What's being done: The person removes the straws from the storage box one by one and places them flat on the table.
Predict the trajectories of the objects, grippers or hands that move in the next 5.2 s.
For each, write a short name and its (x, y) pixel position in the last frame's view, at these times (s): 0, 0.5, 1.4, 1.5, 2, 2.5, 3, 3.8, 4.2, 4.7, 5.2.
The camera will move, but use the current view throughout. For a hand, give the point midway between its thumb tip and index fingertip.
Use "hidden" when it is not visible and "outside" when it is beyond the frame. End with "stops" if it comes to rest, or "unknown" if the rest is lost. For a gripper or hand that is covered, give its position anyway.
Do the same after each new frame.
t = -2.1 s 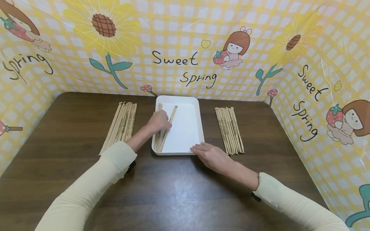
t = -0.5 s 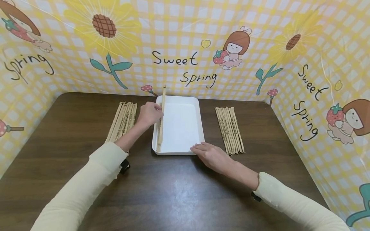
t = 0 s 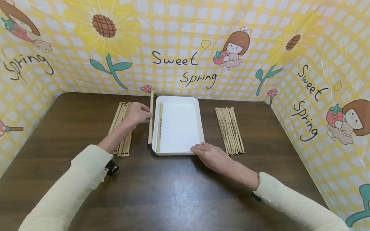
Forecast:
paper-wrapped straw: (151, 117) (138, 121) (112, 127) (112, 127) (110, 128) (107, 130) hidden hidden hidden hidden hidden
paper-wrapped straw: (160, 128) (160, 128) (160, 128) (160, 128) (160, 128) (160, 128) (160, 128) (160, 128) (160, 129) (166, 129) (169, 129)
left hand: (145, 113) (133, 117) (110, 121) (108, 122) (106, 124) (107, 123) (134, 117) (159, 119) (162, 126) stops

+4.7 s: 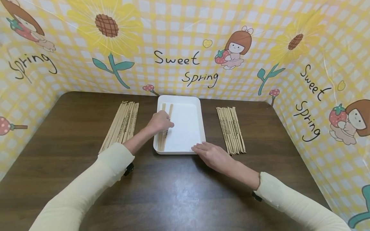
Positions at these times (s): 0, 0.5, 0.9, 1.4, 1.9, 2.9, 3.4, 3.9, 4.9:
paper-wrapped straw: (167, 128) (170, 128) (172, 128) (171, 127) (159, 118) (127, 124) (126, 127) hidden hidden
left hand: (163, 125) (163, 126) (164, 127) (164, 125) (153, 113) (126, 123) (124, 124) (140, 119) (160, 119)

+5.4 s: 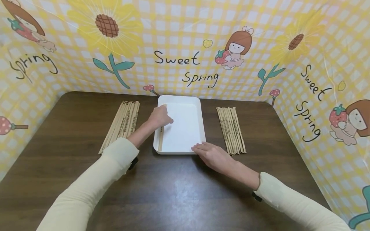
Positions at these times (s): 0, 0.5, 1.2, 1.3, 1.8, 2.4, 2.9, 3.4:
paper-wrapped straw: (162, 128) (167, 129) (172, 129) (173, 130) (173, 130) (157, 119) (136, 120) hidden
left hand: (163, 120) (162, 119) (166, 127) (166, 128) (167, 127) (151, 116) (129, 120) unknown

